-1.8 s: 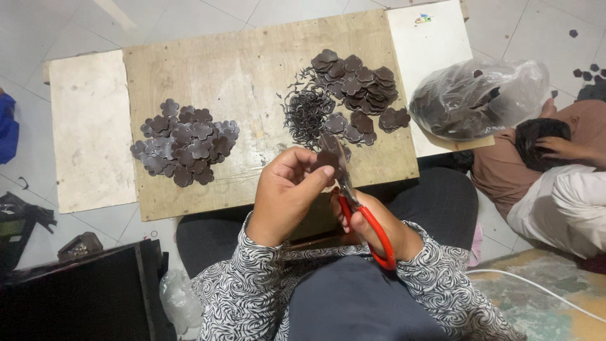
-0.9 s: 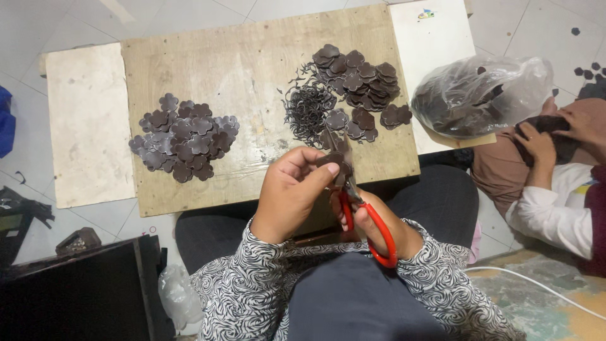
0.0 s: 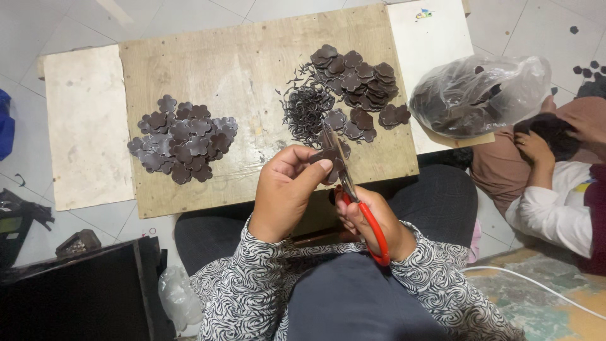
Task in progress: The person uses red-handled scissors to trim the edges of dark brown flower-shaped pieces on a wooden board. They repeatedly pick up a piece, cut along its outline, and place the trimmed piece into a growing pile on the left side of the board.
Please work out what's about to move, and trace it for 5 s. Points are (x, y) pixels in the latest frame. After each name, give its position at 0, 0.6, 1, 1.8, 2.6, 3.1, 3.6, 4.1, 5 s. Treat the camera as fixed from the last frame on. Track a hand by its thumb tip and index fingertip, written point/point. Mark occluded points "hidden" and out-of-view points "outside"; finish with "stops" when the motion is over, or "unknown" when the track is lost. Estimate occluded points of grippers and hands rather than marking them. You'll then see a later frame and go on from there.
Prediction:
dark brown flower-shaped piece: (325, 166) (316, 163) (314, 160) (318, 157) (317, 150) (315, 152) stops
left hand: (324, 164)/(324, 161) (314, 160)/(315, 159) (310, 157)/(311, 157) (320, 159)/(314, 158) (317, 154)/(312, 145) (320, 158)/(321, 158) (315, 156)/(317, 156) (316, 163)/(316, 166) (316, 161)/(315, 162)
right hand: (352, 207)/(344, 215) (345, 206)/(345, 217) (341, 204)/(342, 216) (345, 200)/(340, 211) (344, 199)/(343, 214) (344, 204)/(340, 213) (342, 201)/(339, 213) (342, 208)/(340, 216) (344, 210)/(341, 216)

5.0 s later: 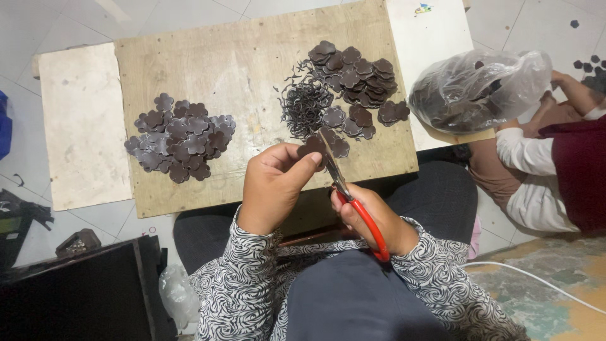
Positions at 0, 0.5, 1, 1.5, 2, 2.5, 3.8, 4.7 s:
dark brown flower-shaped piece: (312, 152) (311, 151) (315, 155) (322, 157) (321, 158) (325, 162) (325, 161) (318, 158)
left hand: (314, 158)/(314, 159) (313, 156)/(315, 157) (317, 161)/(318, 164) (321, 162)/(321, 158) (321, 162)/(320, 158) (324, 164)/(327, 168) (325, 162)/(328, 166) (315, 157)/(319, 160)
right hand: (344, 208)/(340, 213) (340, 205)/(342, 214) (343, 209)/(340, 215) (350, 209)/(335, 213) (349, 207)/(339, 214) (356, 206)/(326, 198) (348, 198)/(333, 205) (343, 197)/(341, 213)

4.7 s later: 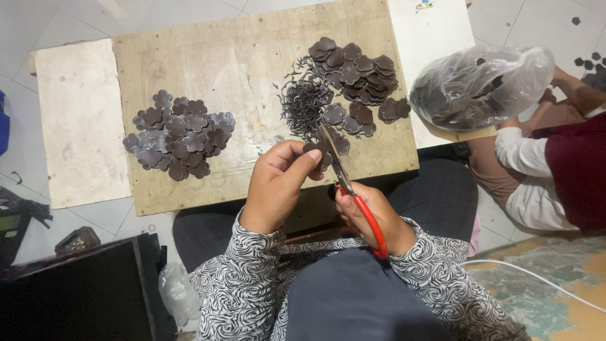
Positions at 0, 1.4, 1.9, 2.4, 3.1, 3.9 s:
dark brown flower-shaped piece: (318, 155) (308, 146) (311, 147) (308, 150) (308, 150) (300, 151)
left hand: (315, 155)/(319, 158) (308, 146)/(313, 145) (314, 148)/(316, 147) (312, 150)/(313, 157) (313, 149)/(315, 156) (307, 150)/(309, 155)
right hand: (343, 195)/(341, 211) (346, 190)/(343, 210) (343, 194)/(335, 199) (340, 205)/(333, 209) stops

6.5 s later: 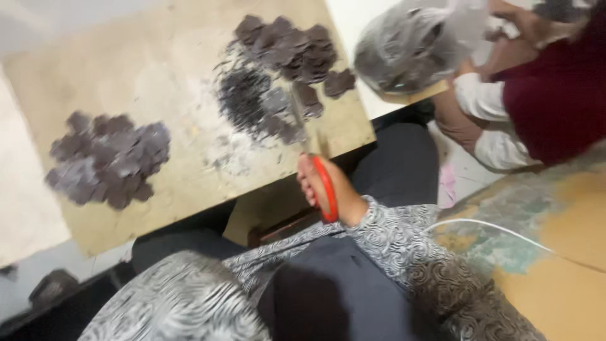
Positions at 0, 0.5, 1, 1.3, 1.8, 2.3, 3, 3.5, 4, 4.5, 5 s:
red-handled scissors: (307, 149) (306, 146) (322, 135) (333, 130) (324, 130) (334, 132) (314, 127) (300, 82) (298, 98) (287, 151) (289, 150)
dark brown flower-shaped piece: (289, 134) (289, 134) (289, 134) (289, 134) (289, 134) (289, 134) (239, 94) (270, 103) (253, 107) stops
pile of thin dark trimmings: (242, 98) (242, 98) (242, 98) (242, 98) (237, 80) (239, 86) (215, 79) stops
right hand: (306, 159)/(305, 178) (304, 155)/(302, 177) (321, 143)/(317, 162) (327, 136)/(324, 153) (319, 141)/(319, 156) (327, 139)/(325, 153) (304, 148)/(303, 157) (278, 112)/(273, 120) (275, 133)/(279, 135) (275, 187)/(273, 171) (277, 180)/(276, 172)

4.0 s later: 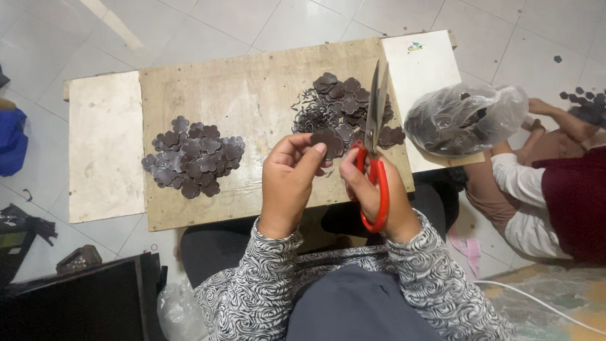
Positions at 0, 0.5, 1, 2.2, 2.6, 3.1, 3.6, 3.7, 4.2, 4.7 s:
red-handled scissors: (369, 145) (350, 183) (351, 183) (346, 187) (345, 186) (343, 186) (342, 189) stops
dark brown flower-shaped piece: (327, 144) (327, 142) (331, 143) (324, 145) (326, 148) (321, 152) (322, 155) (322, 155) (326, 162) (329, 164)
left hand: (321, 148)/(321, 140) (324, 150)/(321, 147) (330, 152)/(323, 150) (323, 153)/(316, 152) (327, 156)/(320, 155) (308, 148)/(315, 147) (321, 156)/(320, 154) (321, 156)/(320, 154) (325, 165)/(324, 163) (327, 167)/(328, 166)
right hand: (345, 167)/(345, 169) (336, 209)/(332, 198) (339, 204)/(333, 199) (348, 201)/(342, 215) (346, 201)/(337, 211) (343, 201)/(337, 213) (345, 207)/(336, 214) (345, 206)/(337, 215) (350, 213)/(325, 213) (355, 210)/(322, 203)

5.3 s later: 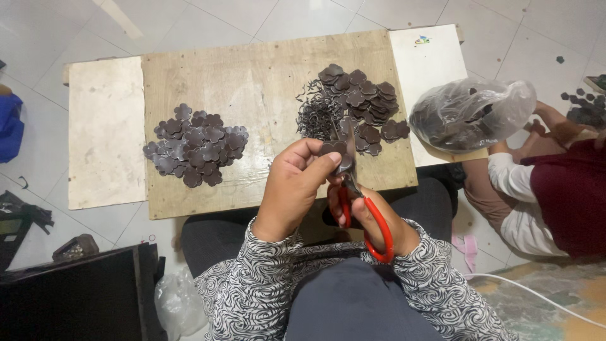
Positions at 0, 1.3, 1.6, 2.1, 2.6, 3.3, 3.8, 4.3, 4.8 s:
dark brown flower-shaped piece: (335, 156) (329, 154) (327, 155) (327, 154) (328, 156) (326, 154) (329, 155) (325, 155) (322, 156)
right hand: (361, 200)/(326, 196) (354, 197)/(340, 206) (350, 196)/(339, 205) stops

